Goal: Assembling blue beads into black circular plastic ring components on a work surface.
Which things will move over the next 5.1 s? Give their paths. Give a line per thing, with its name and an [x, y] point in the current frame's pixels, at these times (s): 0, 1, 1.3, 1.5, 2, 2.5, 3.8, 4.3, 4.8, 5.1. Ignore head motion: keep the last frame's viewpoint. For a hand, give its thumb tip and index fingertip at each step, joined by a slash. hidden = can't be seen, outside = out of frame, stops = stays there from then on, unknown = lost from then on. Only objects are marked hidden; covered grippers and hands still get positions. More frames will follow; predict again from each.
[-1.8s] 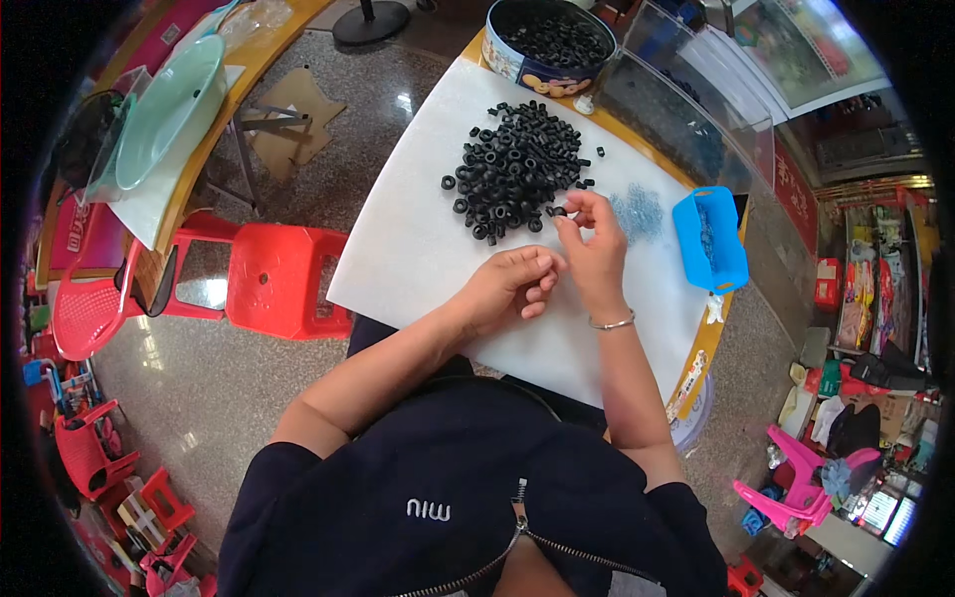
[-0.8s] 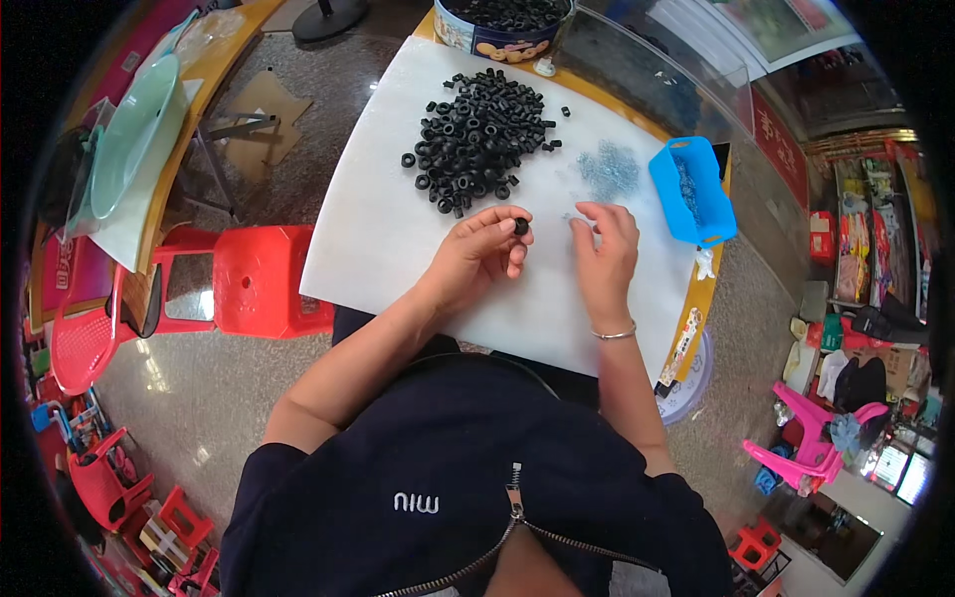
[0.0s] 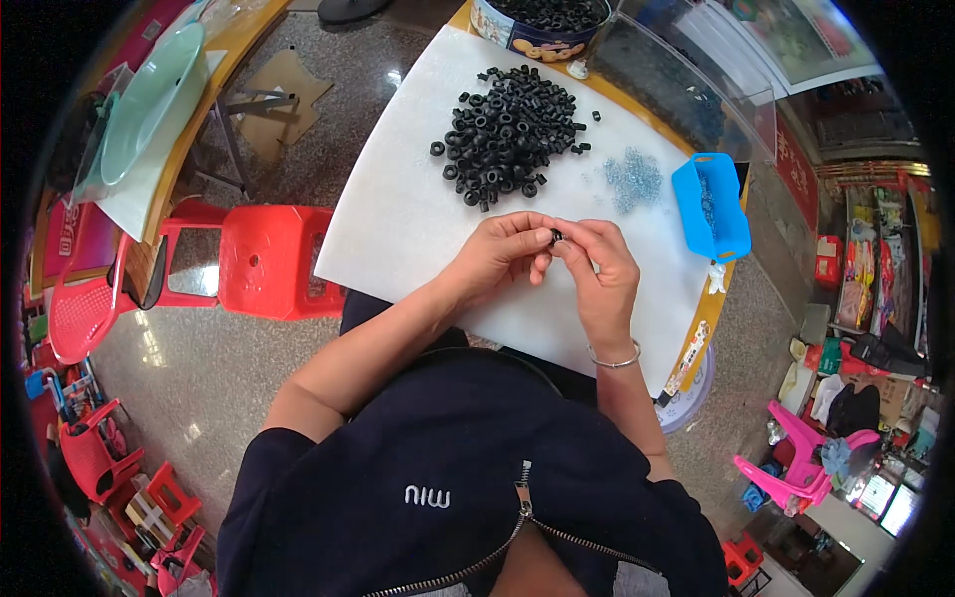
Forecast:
small black plastic insert: hidden hidden hidden hidden hidden [561, 206] [556, 236] [564, 240] hidden hidden
right hand: [564, 246]/[560, 222] [567, 242]/[564, 228] [578, 235]/[572, 223] [565, 235]/[563, 222] [551, 188]/[556, 175] [567, 216]/[569, 205] [568, 241]/[561, 229] [566, 245]/[568, 238] [565, 258]/[563, 246] [554, 243]/[554, 231]

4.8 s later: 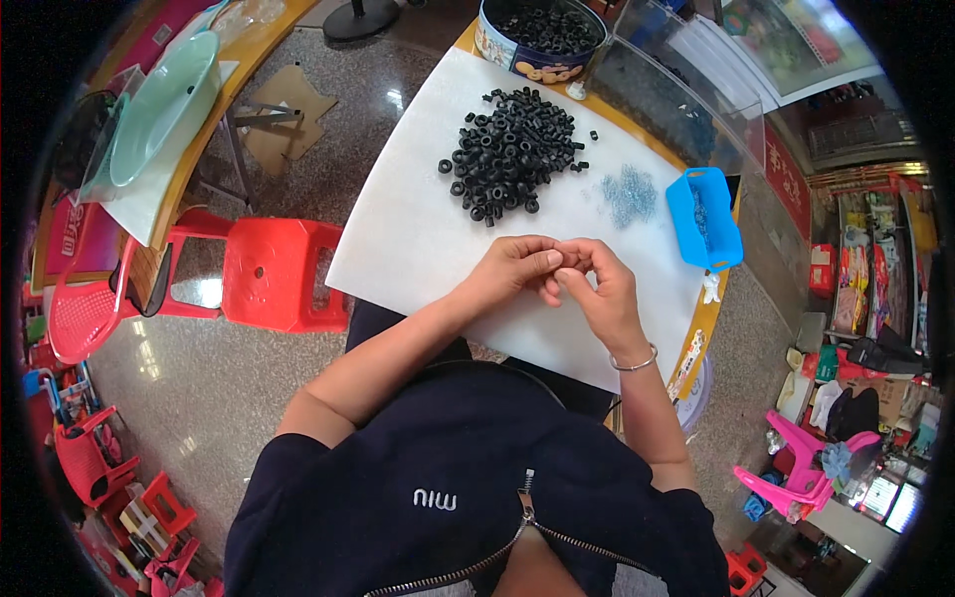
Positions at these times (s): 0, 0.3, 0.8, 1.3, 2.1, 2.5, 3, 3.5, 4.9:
black plastic ring: hidden hidden hidden hidden hidden [557, 201] [552, 236] stops
left hand: [559, 254]/[570, 258] [549, 246]/[562, 251] [550, 239]/[564, 255] [554, 236]/[570, 245] [554, 240]/[566, 245] [544, 224]/[556, 221] [542, 229]/[556, 228] stops
right hand: [566, 270]/[564, 259] [555, 256]/[555, 245] [551, 262]/[551, 244] [698, 104]/[701, 92] [533, 171]/[536, 155] [561, 214]/[563, 195] [581, 249]/[584, 231] [591, 202]/[590, 193] [620, 203]/[621, 196]

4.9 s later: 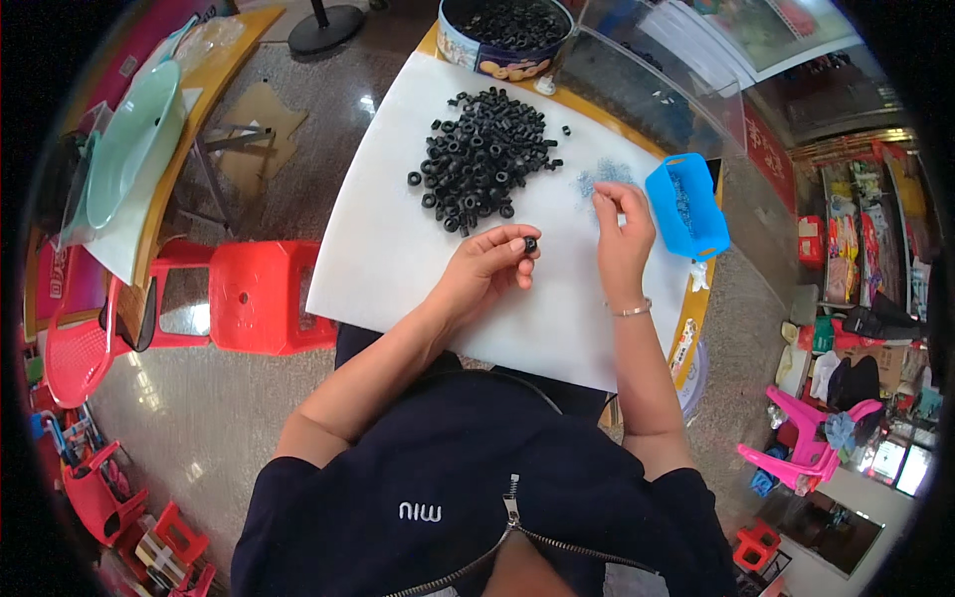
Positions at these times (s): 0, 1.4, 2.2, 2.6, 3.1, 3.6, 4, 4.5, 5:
left hand: [520, 241]/[536, 238] [518, 236]/[533, 229] [526, 246]/[537, 241] [530, 251]/[542, 246] [537, 257]/[546, 250] [531, 256]/[545, 248] [526, 253]/[538, 256] [523, 249]/[539, 241] [535, 257]/[546, 256]
right hand: [597, 199]/[598, 192] [552, 243]/[542, 228] [554, 258]/[541, 242] [555, 258]/[549, 247] [552, 265]/[548, 255] [550, 259]/[546, 241] [525, 246]/[513, 234] [537, 235]/[522, 227] [539, 231]/[516, 238]

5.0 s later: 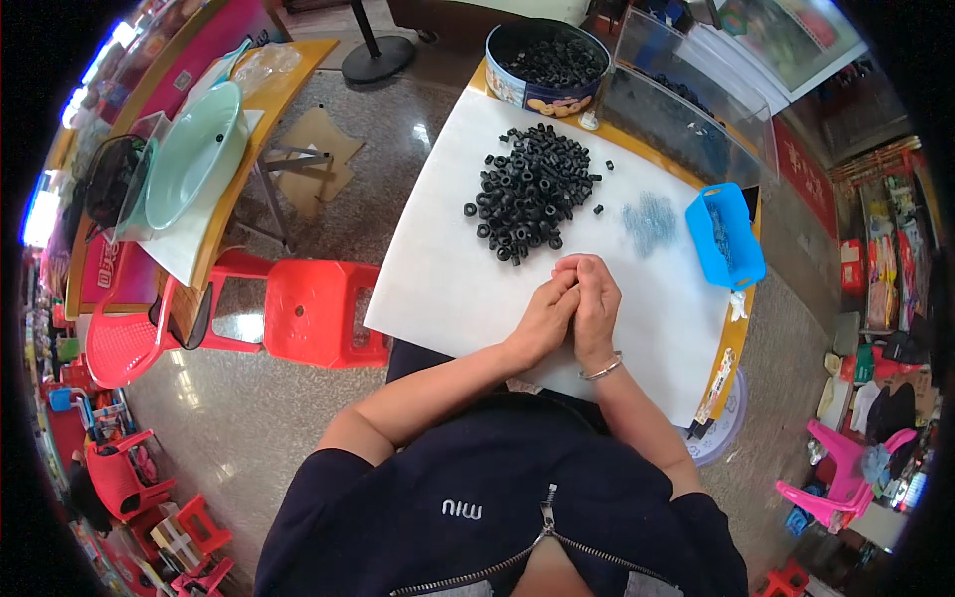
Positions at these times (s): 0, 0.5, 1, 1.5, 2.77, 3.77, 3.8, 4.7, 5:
left hand: [582, 286]/[592, 285] [570, 274]/[585, 282] [581, 280]/[596, 283] [576, 278]/[590, 282] [571, 287]/[585, 286] [583, 294]/[592, 309] [582, 295]/[592, 309] [570, 280]/[591, 288] [578, 294]/[593, 290]
right hand: [585, 261]/[564, 267] [578, 280]/[567, 269] [595, 296]/[589, 276] [592, 298]/[588, 283] [601, 303]/[597, 284] [589, 279]/[570, 281] [589, 279]/[568, 284] [592, 300]/[590, 281] [603, 305]/[601, 286]

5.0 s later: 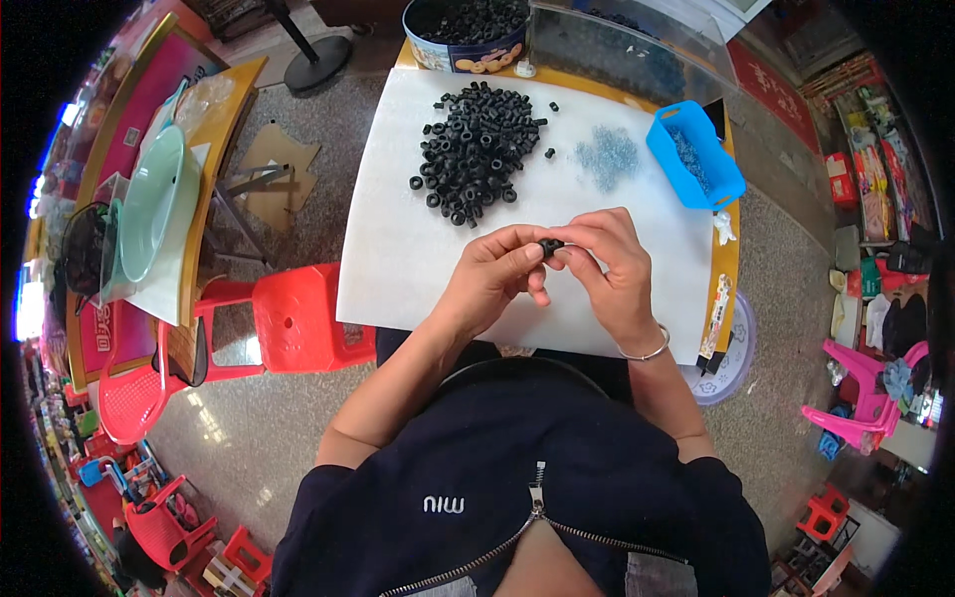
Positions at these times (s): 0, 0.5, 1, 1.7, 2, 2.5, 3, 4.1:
right hand: [567, 250]/[559, 231] [563, 254]/[571, 245] [570, 249]/[561, 230] [572, 249]/[560, 231] [576, 244]/[567, 228] [571, 254]/[561, 234] [563, 266]/[558, 248] [547, 242]/[541, 228]

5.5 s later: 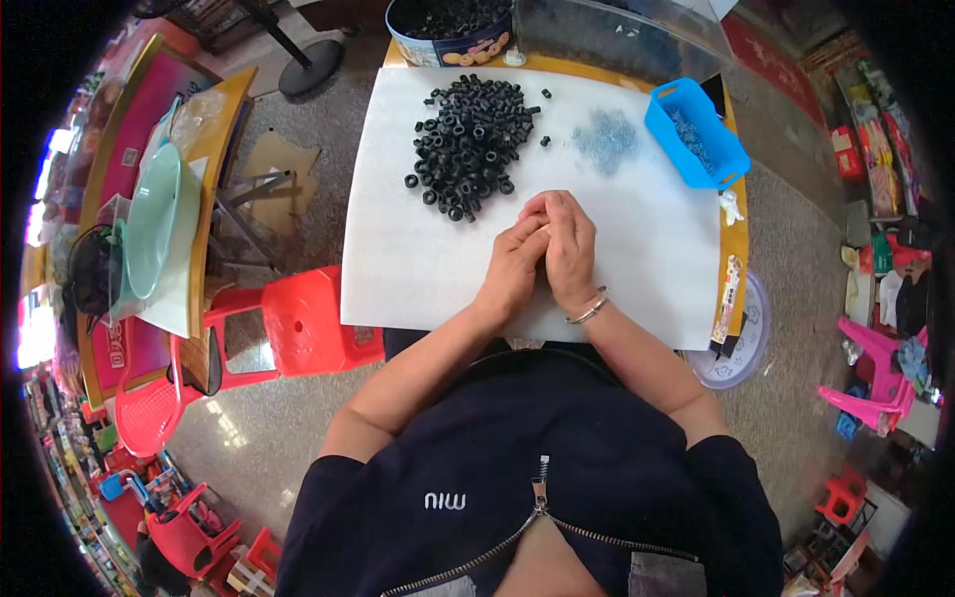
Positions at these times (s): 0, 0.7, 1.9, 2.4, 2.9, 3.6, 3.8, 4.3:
left hand: [548, 228]/[564, 230] [523, 224]/[551, 232] [542, 258]/[550, 238] [538, 255]/[546, 242] [530, 245]/[553, 230] [557, 267]/[572, 280] [553, 269]/[569, 282] [503, 214]/[539, 251]
right hand: [551, 198]/[529, 213] [553, 230]/[537, 221] [558, 265]/[555, 230] [562, 256]/[553, 230] [552, 254]/[546, 229] [549, 244]/[527, 252] [550, 247]/[530, 259] [536, 246]/[523, 223]

